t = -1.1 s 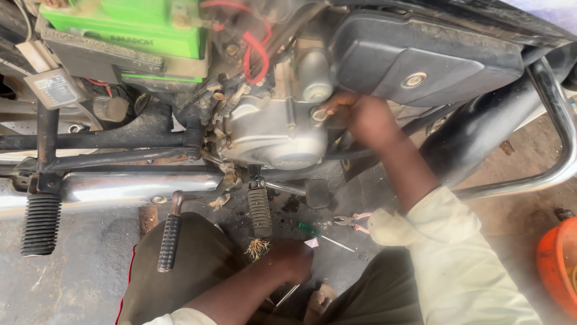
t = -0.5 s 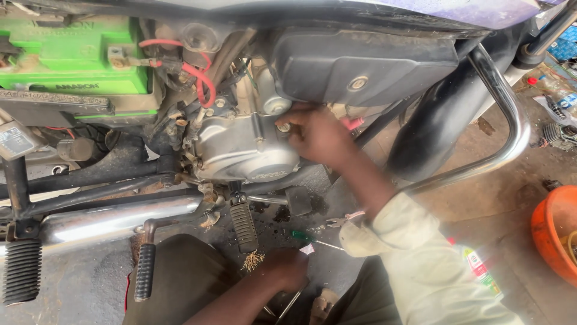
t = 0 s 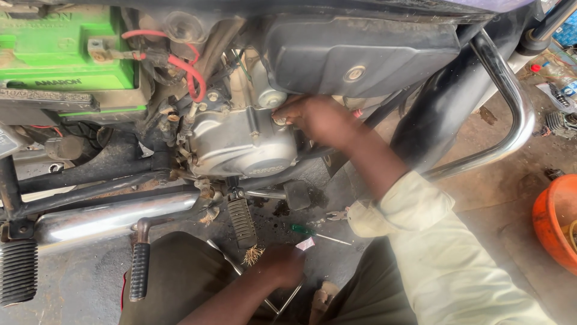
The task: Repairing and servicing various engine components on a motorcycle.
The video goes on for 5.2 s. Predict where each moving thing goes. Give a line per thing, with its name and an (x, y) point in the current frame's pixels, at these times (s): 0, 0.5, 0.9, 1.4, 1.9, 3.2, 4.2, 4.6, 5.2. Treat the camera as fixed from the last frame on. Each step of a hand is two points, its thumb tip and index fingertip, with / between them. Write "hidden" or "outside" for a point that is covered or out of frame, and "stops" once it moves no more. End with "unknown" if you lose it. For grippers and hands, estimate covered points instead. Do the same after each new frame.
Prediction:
right hand: (291, 121)/(276, 115) (279, 123)/(269, 114) (270, 118)/(280, 113) (277, 115)/(294, 111) (282, 120)/(288, 108) (282, 117)/(289, 120) (279, 106)/(290, 116) (286, 120)/(287, 111) (279, 106)/(289, 107)

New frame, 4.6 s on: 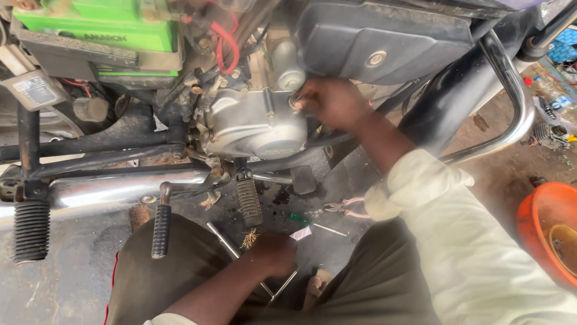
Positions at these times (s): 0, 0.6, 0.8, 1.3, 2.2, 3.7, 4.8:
metal oil filler cap: (296, 103) (289, 102) (287, 102) (293, 103) (288, 106) (283, 105) (284, 93)
small pinkish-white paper scrap: (301, 233) (298, 232) (296, 232) (296, 232) (297, 232) (292, 233) (278, 186)
left hand: (287, 264)/(282, 261) (283, 260)/(279, 256) (277, 262)/(274, 260) (285, 263)/(280, 257) (286, 261)/(283, 259) (285, 268)/(283, 266) (241, 164)/(271, 165)
right hand: (296, 105)/(297, 97) (288, 93)/(297, 95) (293, 90)/(304, 95) (295, 106)/(292, 98) (294, 109)/(281, 101) (296, 106)/(287, 98) (271, 234)/(257, 196)

